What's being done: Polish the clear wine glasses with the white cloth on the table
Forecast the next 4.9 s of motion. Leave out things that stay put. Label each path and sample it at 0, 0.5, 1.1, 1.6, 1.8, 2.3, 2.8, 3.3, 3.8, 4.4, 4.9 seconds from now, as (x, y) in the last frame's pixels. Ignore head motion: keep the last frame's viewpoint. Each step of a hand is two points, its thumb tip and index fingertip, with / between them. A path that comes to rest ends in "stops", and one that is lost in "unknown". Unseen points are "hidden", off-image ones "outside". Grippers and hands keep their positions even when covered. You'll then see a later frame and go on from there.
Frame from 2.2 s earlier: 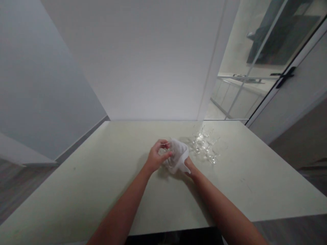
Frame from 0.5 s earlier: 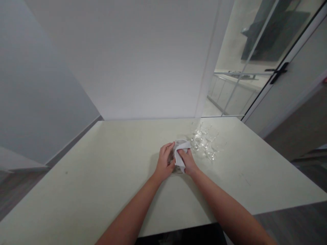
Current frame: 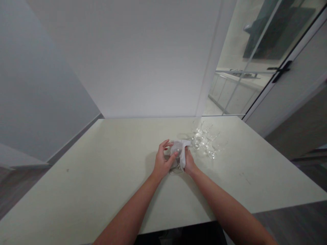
clear wine glass: (176, 152) (177, 149) (174, 149) (176, 153) (176, 159) (177, 156) (177, 158) (177, 158) (176, 159) (176, 157) (179, 155)
left hand: (176, 153)/(170, 142) (179, 159)/(176, 142) (177, 155)/(173, 141) (180, 155)/(180, 149) (181, 156)/(181, 154) (181, 162)/(180, 157) (181, 160)/(181, 160) (180, 162)/(178, 164) (181, 160)/(178, 166) (179, 160)/(180, 154) (183, 161)/(182, 159)
right hand: (185, 145)/(176, 146) (179, 149)/(181, 144) (173, 153)/(174, 148) (180, 149)/(182, 146) (181, 147)/(183, 145) (183, 146)/(186, 144) (184, 144)/(186, 143) (183, 145)/(185, 144) stops

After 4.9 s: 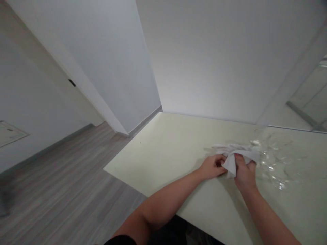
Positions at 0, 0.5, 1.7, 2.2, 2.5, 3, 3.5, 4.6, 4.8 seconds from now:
white cloth: (235, 157) (233, 156) (229, 157) (227, 154) (228, 155) (227, 157) (228, 156) (232, 159) (237, 160)
clear wine glass: (228, 162) (225, 164) (223, 162) (223, 161) (224, 161) (221, 163) (223, 164) (227, 160) (228, 160)
right hand: (237, 156)/(239, 155) (234, 153)/(238, 153) (234, 152)/(237, 151) (233, 152)/(238, 149) (233, 152)/(235, 150) (232, 153)/(235, 151) (231, 153)/(235, 152) (245, 151)/(229, 148) (251, 151)/(230, 149)

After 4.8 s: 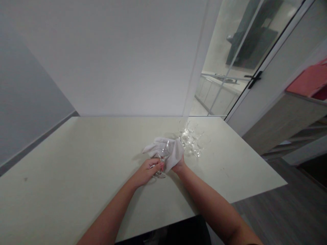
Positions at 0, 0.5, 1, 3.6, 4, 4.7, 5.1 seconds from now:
left hand: (164, 164)/(161, 172) (164, 164)/(162, 172) (165, 165)/(162, 173) (166, 167)/(162, 176) (164, 169)/(161, 173) (165, 165)/(161, 173) (158, 164)/(153, 169)
right hand: (177, 139)/(164, 144) (174, 142)/(160, 144) (172, 141)/(161, 146) (170, 148)/(164, 147) (162, 152)/(165, 144) (171, 143)/(168, 144) (166, 150)/(167, 150)

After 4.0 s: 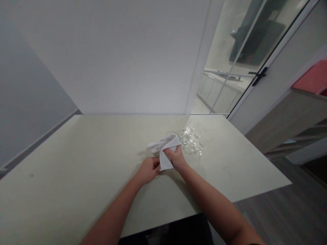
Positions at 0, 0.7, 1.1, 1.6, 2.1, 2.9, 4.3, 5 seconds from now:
white cloth: (167, 150) (168, 149) (169, 147) (166, 154) (168, 155) (168, 154) (164, 157) (161, 164)
clear wine glass: (163, 154) (165, 153) (166, 150) (166, 151) (165, 152) (165, 151) (153, 157) (152, 158)
left hand: (166, 167)/(162, 171) (167, 163)/(163, 172) (160, 162)/(155, 167) (154, 162)/(152, 164) (154, 162)/(152, 163) (156, 162)/(153, 163) (158, 154)/(153, 150) (157, 154)/(154, 153)
right hand: (164, 150)/(167, 142) (173, 141)/(170, 142) (168, 148)/(169, 149) (164, 155)/(163, 156) (165, 156)/(163, 157) (168, 151)/(164, 153) (155, 162)/(151, 155) (153, 165)/(147, 159)

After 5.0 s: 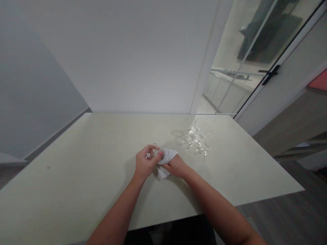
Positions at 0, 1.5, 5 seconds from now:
white cloth: (166, 162) (165, 184) hidden
clear wine glass: (156, 156) (157, 159) (192, 142)
left hand: (162, 152)/(159, 151) (155, 161)/(160, 155) (178, 139)/(174, 147)
right hand: (158, 163)/(152, 157) (159, 176)/(157, 175) unknown

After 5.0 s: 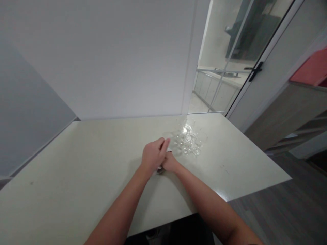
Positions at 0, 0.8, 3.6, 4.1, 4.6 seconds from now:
clear wine glass: (180, 143) (180, 143) (180, 143) (187, 144) (158, 135)
left hand: (167, 142)/(164, 149) (156, 157)/(155, 160) (197, 152)/(189, 148) (196, 147)/(182, 139) (167, 132)/(156, 128)

